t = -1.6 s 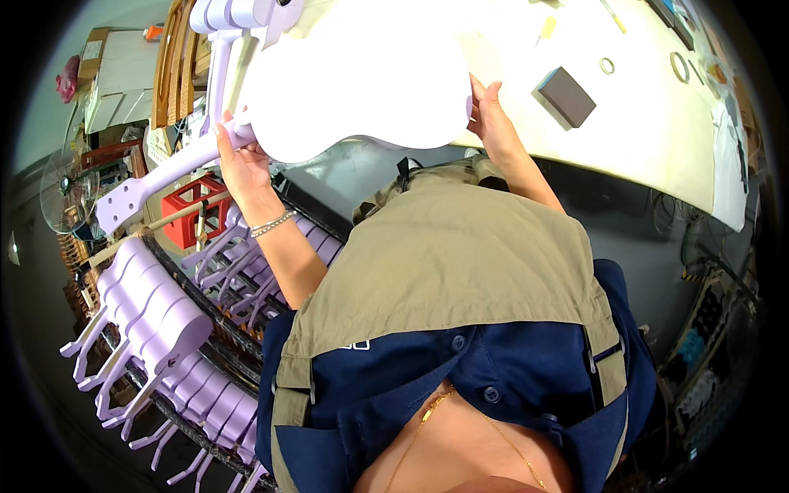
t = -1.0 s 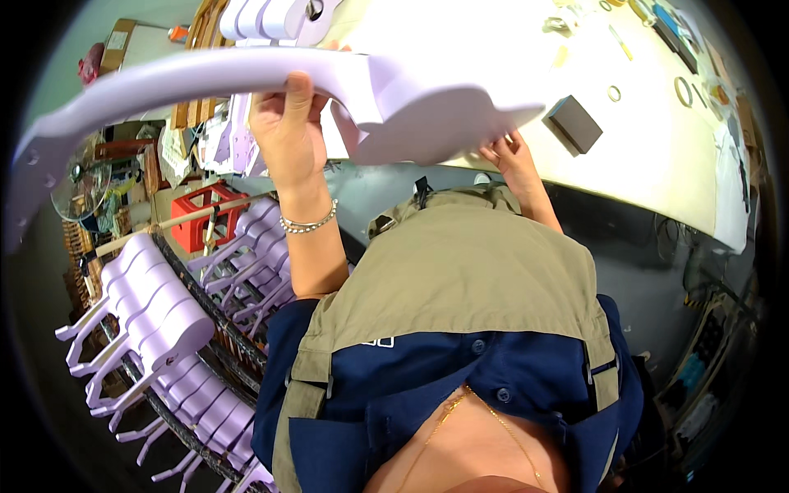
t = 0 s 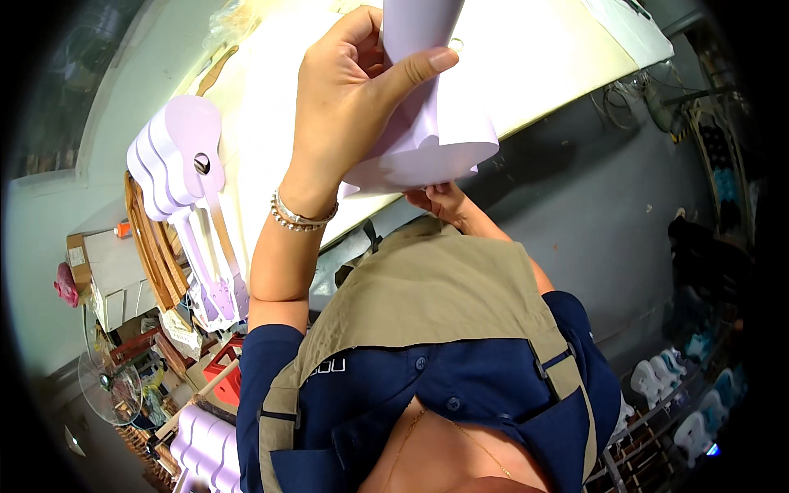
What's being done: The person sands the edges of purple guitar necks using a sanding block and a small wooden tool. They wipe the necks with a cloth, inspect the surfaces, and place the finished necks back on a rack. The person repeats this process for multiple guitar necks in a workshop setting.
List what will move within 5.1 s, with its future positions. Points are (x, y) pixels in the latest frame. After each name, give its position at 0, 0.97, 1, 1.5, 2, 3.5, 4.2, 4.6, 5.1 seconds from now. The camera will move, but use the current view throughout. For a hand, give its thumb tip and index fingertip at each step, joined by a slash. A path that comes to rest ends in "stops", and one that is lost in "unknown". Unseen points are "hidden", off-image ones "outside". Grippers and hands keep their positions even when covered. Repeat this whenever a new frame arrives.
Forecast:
purple ukulele: (422, 117) (390, 116) (382, 116) (301, 156) (302, 169) (287, 113) (290, 133) (276, 141) (263, 146)
small roll of masking tape: (456, 46) (456, 46) (456, 46) (456, 46) (456, 46) (340, 87) (325, 81) (316, 77) (284, 101)
left hand: (449, 53)/(426, 23) (374, 49)/(357, 32) (353, 51)/(338, 35) (189, 160)/(210, 141) (203, 166)/(218, 147) (311, 102)/(303, 76) (309, 109)/(294, 108) (288, 113)/(277, 115) (240, 132)/(269, 82)
right hand: (421, 189)/(415, 169) (413, 182)/(409, 161) (414, 180)/(413, 160) (443, 178)/(452, 165) (428, 181)/(428, 172) (367, 93)/(360, 87) (333, 74)/(328, 72) (307, 107)/(303, 82) (318, 133)/(309, 128)

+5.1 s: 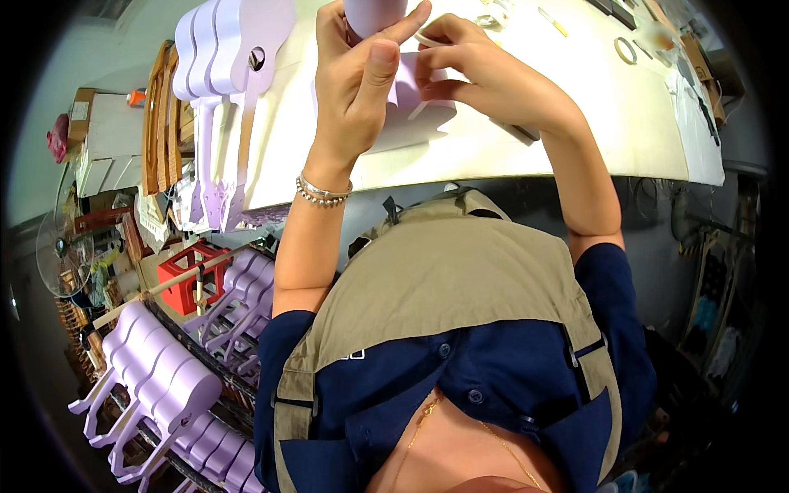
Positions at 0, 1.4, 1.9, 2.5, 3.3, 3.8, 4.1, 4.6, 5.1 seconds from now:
purple ukulele: (397, 71) (276, 124) (350, 128) (367, 126) (354, 142) (190, 243) (160, 304) (135, 375) (265, 175)
small roll of masking tape: (428, 39) (562, 94) stops
left hand: (398, 43)/(430, 13) (210, 122)/(237, 102) (239, 139)/(272, 105) (227, 144)/(267, 104) (216, 154)/(236, 119) (178, 158)/(179, 142) (166, 185)/(163, 181) (170, 240)/(156, 216) (173, 268)/(178, 238)
right hand: (430, 88)/(424, 78) (513, 119)/(514, 78) (469, 152)/(467, 118) (459, 144)/(441, 130) (463, 133)/(438, 145) (462, 124)/(425, 150) (464, 123)/(427, 148) (437, 118)/(403, 152) (427, 124)/(400, 96)

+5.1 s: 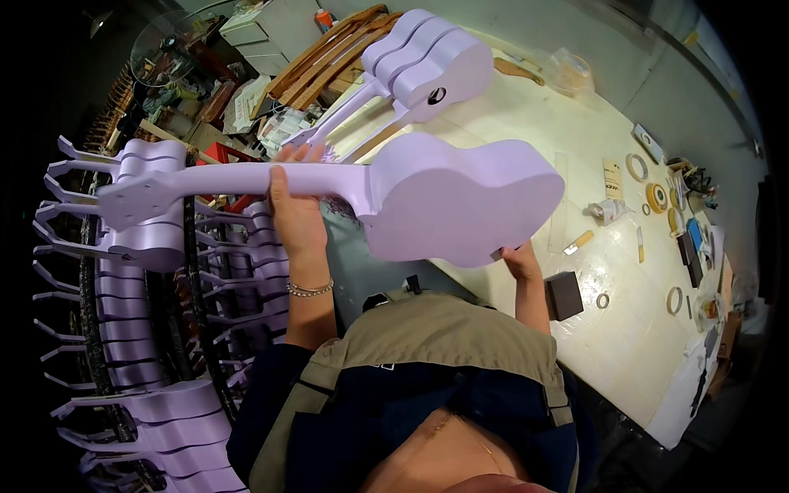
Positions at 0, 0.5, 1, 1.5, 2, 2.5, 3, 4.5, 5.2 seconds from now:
purple ukulele: (413, 197) (452, 142) (447, 109) (438, 109) (433, 116) stops
purple ukulele: (160, 399) (160, 399) (160, 399) (160, 399) (160, 399) (178, 397) (235, 288) (423, 212) (442, 223)
left hand: (273, 172)/(290, 158) (377, 168)/(390, 173) (383, 139)/(398, 142) (375, 132)/(396, 133) (250, 234)/(242, 233) (121, 392)/(110, 413) (156, 301)/(157, 292) (361, 149)/(348, 131) (379, 169)/(367, 133)
right hand: (502, 250)/(500, 215) (524, 168)/(553, 139) (523, 228)/(526, 221) (519, 224)/(519, 219) (460, 221)/(456, 217) (413, 239)/(410, 236) (402, 227)/(389, 226) (547, 275)/(516, 252) (551, 290)/(524, 265)

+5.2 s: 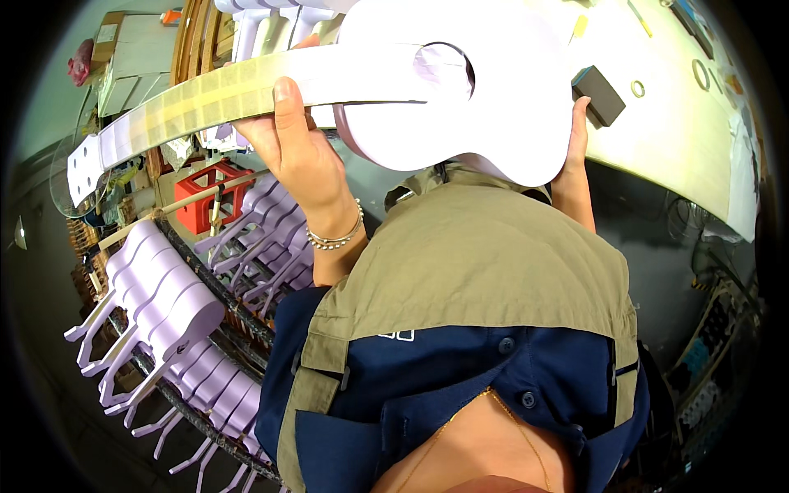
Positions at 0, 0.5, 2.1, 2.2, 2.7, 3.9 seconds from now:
purple ukulele: (419, 84) (411, 71) (391, 92) (392, 91) (407, 95) (405, 94)
small roll of masking tape: (637, 89) (637, 89) (422, 108) (433, 94) (512, 25) (480, 53)
left hand: (281, 80)/(242, 59) (251, 94)/(267, 72) (393, 132)/(372, 113) (389, 133)/(377, 130) (368, 136)/(358, 132) (341, 134)/(304, 108)
right hand: (586, 98)/(538, 81) (584, 71)/(580, 69) (425, 136)/(421, 120) (421, 112)/(417, 97) (494, 13)/outside (425, 116)/(448, 95)

